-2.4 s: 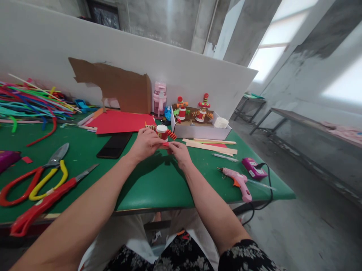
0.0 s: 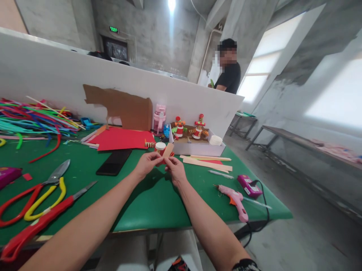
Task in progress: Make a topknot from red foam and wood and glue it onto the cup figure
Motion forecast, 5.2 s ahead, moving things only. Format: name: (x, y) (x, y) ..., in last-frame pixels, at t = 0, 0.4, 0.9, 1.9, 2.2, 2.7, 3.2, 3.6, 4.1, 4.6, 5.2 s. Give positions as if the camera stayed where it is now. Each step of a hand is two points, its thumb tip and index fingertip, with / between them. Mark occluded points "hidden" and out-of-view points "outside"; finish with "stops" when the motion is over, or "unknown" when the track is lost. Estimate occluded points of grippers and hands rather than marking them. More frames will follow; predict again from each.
short wooden strip with red foam piece: (168, 151) (166, 150) (166, 151) (161, 154) (161, 158) (164, 164) (165, 167) (164, 166) (160, 171) (155, 175) (163, 160)
left hand: (167, 157)/(162, 161) (165, 156)/(160, 162) (168, 160)/(164, 161) (163, 160)/(160, 158) (163, 159)/(161, 160) (160, 160)/(166, 160) (159, 159)/(166, 160) (165, 160)/(161, 161) (162, 163)/(159, 164) (161, 163)/(156, 167) (167, 159)/(163, 159)
right hand: (164, 157)/(166, 159) (163, 159)/(166, 160) (163, 158)/(166, 158) (159, 161)/(161, 160) (160, 160)/(161, 161) (163, 159)/(164, 160) (164, 159)/(164, 159) (163, 158)/(163, 158) (160, 161)/(162, 163) (156, 167)/(160, 167) (162, 160)/(166, 161)

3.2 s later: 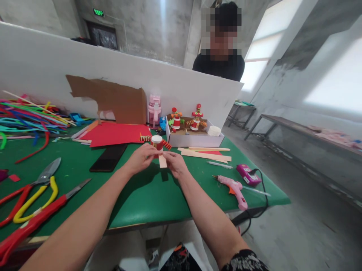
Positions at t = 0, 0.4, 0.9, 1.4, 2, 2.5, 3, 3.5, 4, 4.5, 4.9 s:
short wooden strip with red foam piece: (162, 160) (161, 160) (157, 165) (152, 169) (160, 153) (153, 152) (154, 152) (155, 152) (156, 154) (157, 155) (162, 156)
left hand: (156, 153)/(163, 153) (161, 154)/(158, 155) (159, 156)/(156, 158) (157, 157)/(153, 161) (164, 152)/(160, 153) (162, 152)/(159, 154) (162, 155)/(157, 156) stops
right hand: (161, 153)/(161, 153) (160, 151)/(160, 151) (157, 155)/(159, 157) (152, 161)/(157, 161) (159, 154)/(163, 155) (158, 153)/(162, 153) (159, 152)/(163, 154) (158, 153)/(163, 156) (159, 152)/(162, 155) (160, 150)/(161, 151) (161, 150)/(161, 152)

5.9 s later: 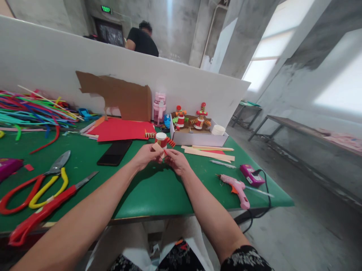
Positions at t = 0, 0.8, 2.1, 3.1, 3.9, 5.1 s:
short wooden strip with red foam piece: (162, 154) (162, 152) (164, 146) stops

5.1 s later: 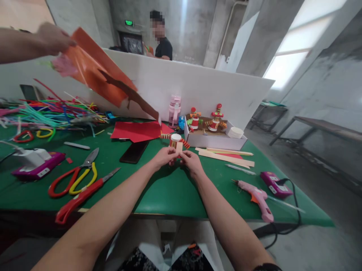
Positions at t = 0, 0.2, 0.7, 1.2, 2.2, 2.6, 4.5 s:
torn brown cardboard with white back: (136, 99) (136, 99) (136, 99) (131, 128) (140, 97) (138, 96) (137, 100)
large red foam sheet: (140, 131) (140, 131) (140, 131) (140, 131) (140, 131) (140, 131) (153, 128)
left hand: (183, 154)/(177, 156) (180, 146)/(176, 152) (163, 137)/(160, 140) (125, 133)/(125, 131) (148, 100)/(146, 90) (146, 104)/(150, 95) (156, 134)/(151, 129)

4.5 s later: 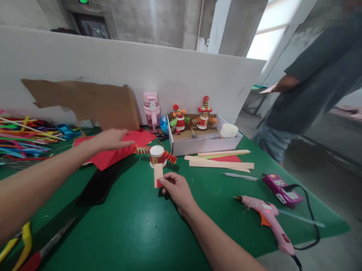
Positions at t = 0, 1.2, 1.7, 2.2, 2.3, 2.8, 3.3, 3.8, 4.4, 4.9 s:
torn brown cardboard with white back: (93, 102) (93, 102) (93, 102) (93, 102) (93, 102) (93, 102) (104, 136) (84, 100) (89, 102) (80, 110)
large red foam sheet: (116, 149) (107, 140) (108, 142) (102, 149) stops
left hand: (131, 147)/(125, 140) (83, 149)/(80, 152) (86, 160)/(88, 157) unknown

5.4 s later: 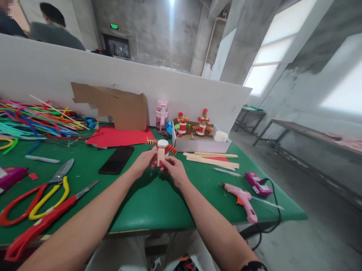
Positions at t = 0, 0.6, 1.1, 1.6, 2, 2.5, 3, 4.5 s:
short wooden strip with red foam piece: (161, 157) (180, 148) (191, 147) (192, 148) (189, 147) (163, 157) (159, 157) (165, 159)
paper cup figure with coiled arms: (163, 146) (163, 146) (158, 146) (158, 160) (157, 145) stops
left hand: (158, 147)/(161, 159) (156, 148)/(157, 136) (161, 151)/(160, 144) (157, 161)/(159, 151) (160, 144)/(155, 141) (154, 140)/(152, 141) (164, 158)/(161, 161) (165, 167)/(161, 166)
right hand: (160, 159)/(162, 162) (179, 149)/(179, 152) (189, 146)/(187, 150) (191, 147)/(190, 152) (189, 147)/(187, 151) (163, 157)/(165, 161) (157, 162)/(159, 162) (160, 160)/(163, 163)

